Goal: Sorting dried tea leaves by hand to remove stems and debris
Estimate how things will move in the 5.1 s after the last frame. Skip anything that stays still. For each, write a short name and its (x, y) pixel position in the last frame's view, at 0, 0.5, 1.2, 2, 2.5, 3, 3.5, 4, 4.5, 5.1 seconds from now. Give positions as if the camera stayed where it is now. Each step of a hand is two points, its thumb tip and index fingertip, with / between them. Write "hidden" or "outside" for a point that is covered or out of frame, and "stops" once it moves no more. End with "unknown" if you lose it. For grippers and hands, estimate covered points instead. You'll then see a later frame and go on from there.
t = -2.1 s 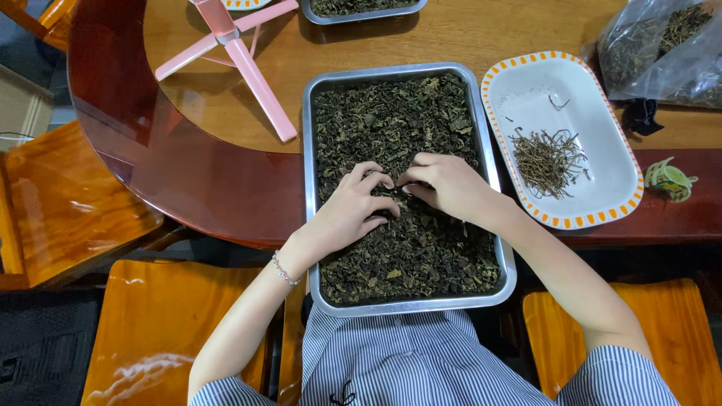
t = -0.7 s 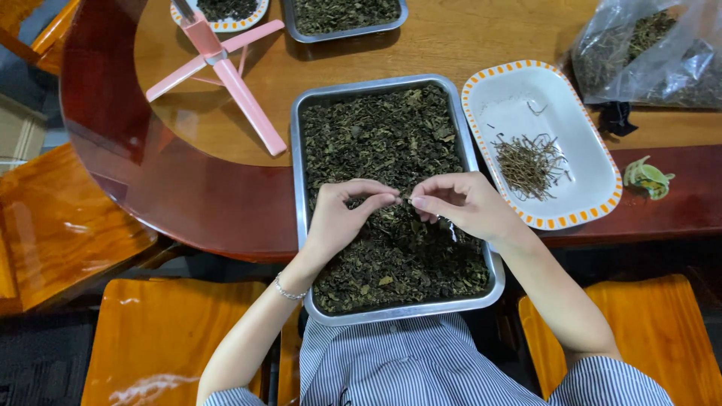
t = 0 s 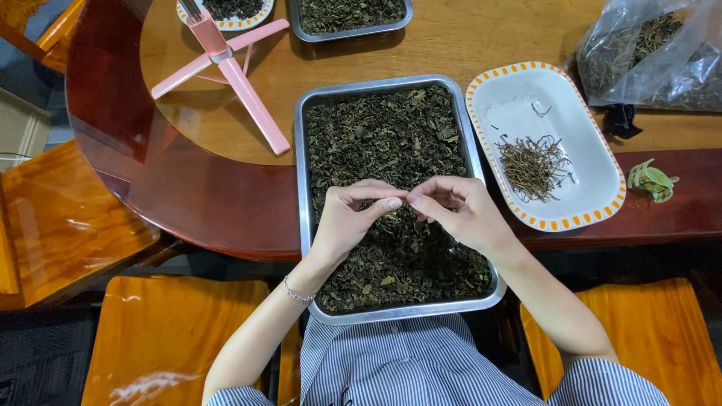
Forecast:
small tea stem: (406, 197) (405, 212) hidden hidden hidden hidden hidden hidden hidden hidden
handful of dried tea leaves: hidden hidden hidden (398, 202) (392, 193) (392, 191) (367, 198) (367, 199) (373, 201) (375, 203)
left hand: (405, 202)/(406, 194) (406, 215)/(405, 211) (386, 241)/(389, 203) (397, 235)/(384, 174) (399, 213)/(388, 168) (384, 204)/(389, 175) (381, 207)/(389, 184) (373, 207)/(378, 188) (389, 199)/(395, 188) (374, 182)/(399, 179)
right hand: (411, 201)/(409, 204) (405, 222)/(406, 220) (543, 180)/(543, 184) (390, 230)/(398, 173) (397, 208)/(393, 172) (403, 200)/(398, 186) (387, 216)/(380, 204) (378, 208)/(381, 206) (405, 197)/(400, 196) (526, 165)/(530, 156)

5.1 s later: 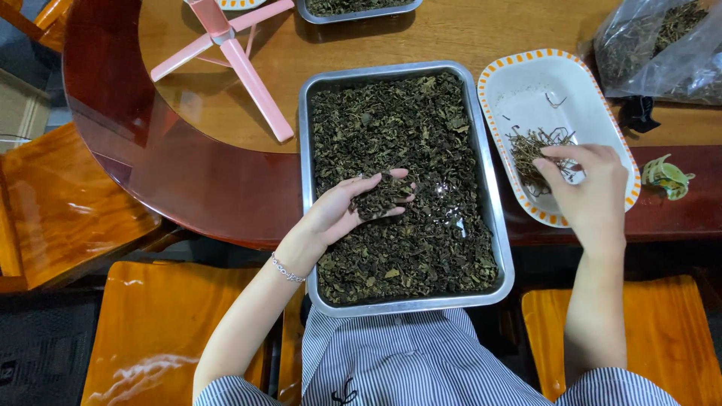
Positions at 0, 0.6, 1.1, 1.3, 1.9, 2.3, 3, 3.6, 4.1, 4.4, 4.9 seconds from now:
handful of dried tea leaves: (381, 196) (369, 196) (358, 182) hidden hidden hidden hidden hidden hidden hidden hidden
left hand: (381, 175)/(406, 172) (371, 177)/(392, 169) (379, 183)/(384, 155) (394, 205)/(398, 170) (390, 195)/(396, 183) (399, 190)/(401, 174) (398, 186)/(401, 175) (433, 195)/(437, 184) (423, 214)/(428, 205) (418, 213)/(424, 189) (399, 254)/(405, 181)
right hand: (539, 161)/(543, 151) (385, 240)/(385, 230) (425, 223)/(426, 222) (472, 203)/(475, 200) (489, 189)/(486, 179) (534, 146)/(529, 136) (450, 162)/(452, 158) (456, 196)/(454, 192) (511, 184)/(509, 181) (551, 169)/(546, 164) (452, 246)/(452, 180)

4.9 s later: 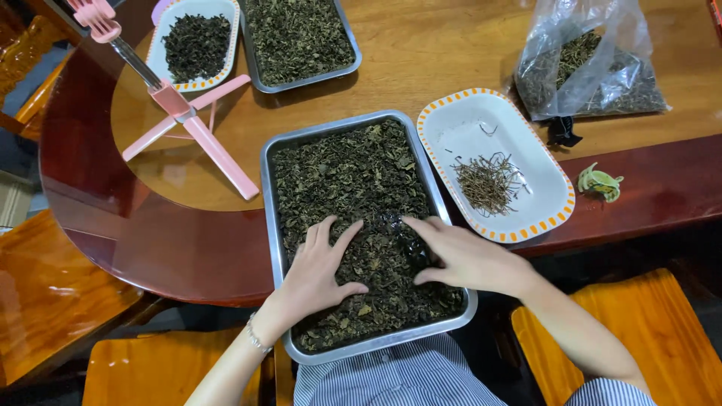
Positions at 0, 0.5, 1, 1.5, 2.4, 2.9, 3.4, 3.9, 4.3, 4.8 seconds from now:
handful of dried tea leaves: hidden (364, 233) (356, 218) (348, 223) (334, 230) stops
left hand: (366, 293)/(361, 224) (349, 262)/(354, 205) (342, 228)/(345, 201) (338, 225)/(345, 205) (331, 209)/(331, 210) (330, 210)/(321, 213) (328, 212)/(317, 217) (331, 212)/(327, 213) (335, 210)/(329, 213) (332, 216)/(337, 210)
right hand: (411, 279)/(403, 217) (360, 264)/(360, 211) (375, 227)/(368, 204) (367, 227)/(358, 207) (361, 226)/(352, 215) (351, 234)/(345, 231) (344, 237)/(341, 231) (347, 235)/(341, 226) (345, 230)/(341, 226) (356, 217)/(355, 216)

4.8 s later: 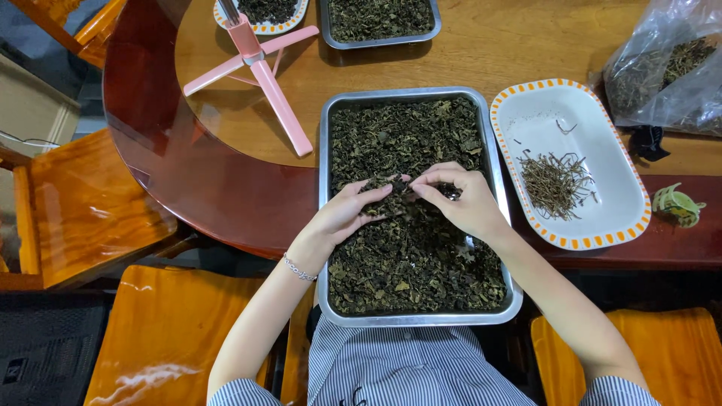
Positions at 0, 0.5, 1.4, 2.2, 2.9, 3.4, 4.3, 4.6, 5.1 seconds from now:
handful of dried tea leaves: hidden hidden hidden hidden hidden hidden (411, 213) (405, 198) (412, 189)
left hand: (397, 183)/(395, 180) (388, 180)/(409, 180) (379, 177)/(398, 185) (377, 177)/(415, 175) (356, 158)/(412, 179) (345, 149)/(414, 173) (414, 251)/(397, 185) (416, 228)/(400, 181) (411, 203)/(391, 171)
right hand: (417, 190)/(415, 189) (558, 161)/(563, 171) (403, 186)/(402, 186) (456, 192)/(452, 185) (385, 211)/(387, 207) (393, 203)/(393, 204) (423, 233)/(426, 189) (409, 202)/(412, 192) (413, 181)/(428, 169)

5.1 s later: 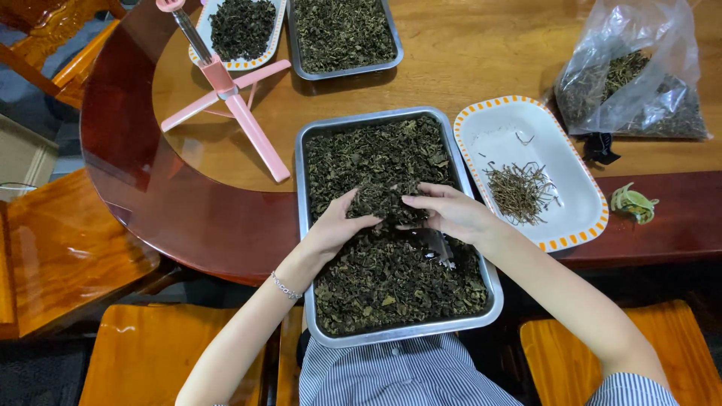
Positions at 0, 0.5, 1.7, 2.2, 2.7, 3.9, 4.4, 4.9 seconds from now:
handful of dried tea leaves: (386, 205) (388, 209) (402, 229) (403, 228) (409, 227) (412, 228) (415, 236) (412, 246)
left hand: (386, 219)/(367, 190) (384, 219)/(381, 198) (391, 216)/(391, 218) (388, 212)/(389, 214) (390, 213)/(388, 215) (389, 216)/(390, 213) (388, 219)/(386, 221) (506, 181)/(502, 181)
right hand: (384, 198)/(400, 185) (396, 195)/(403, 189) (391, 205)/(398, 203) (392, 220)/(396, 213) (395, 221)/(393, 216) (397, 218)/(399, 221) (397, 221)/(400, 228) (395, 220)/(395, 224)

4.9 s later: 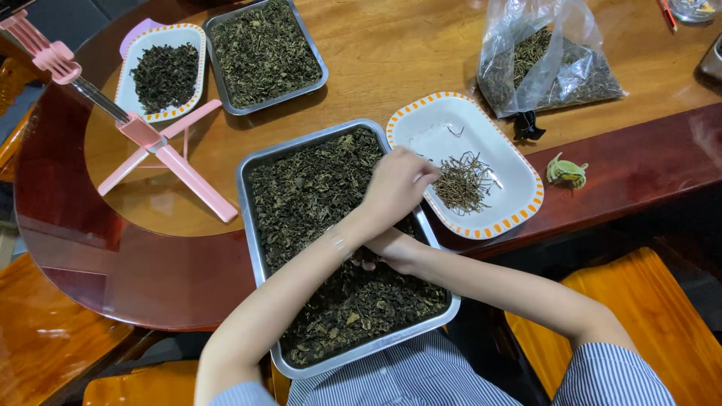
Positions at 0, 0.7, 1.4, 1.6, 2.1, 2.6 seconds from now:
handful of dried tea leaves: (363, 258) (357, 238) (333, 234) (333, 235) (329, 238) (320, 242)
left hand: (436, 177)/(433, 178) (309, 209)/(301, 187) (308, 215)/(324, 218) (307, 219)/(330, 216) (300, 221)/(328, 219) (294, 223)/(327, 223)
right hand: (341, 236)/(342, 240) (339, 213)/(337, 230) (331, 205)/(313, 211) (335, 206)/(318, 212) (344, 199)/(320, 214) (338, 200)/(313, 213)

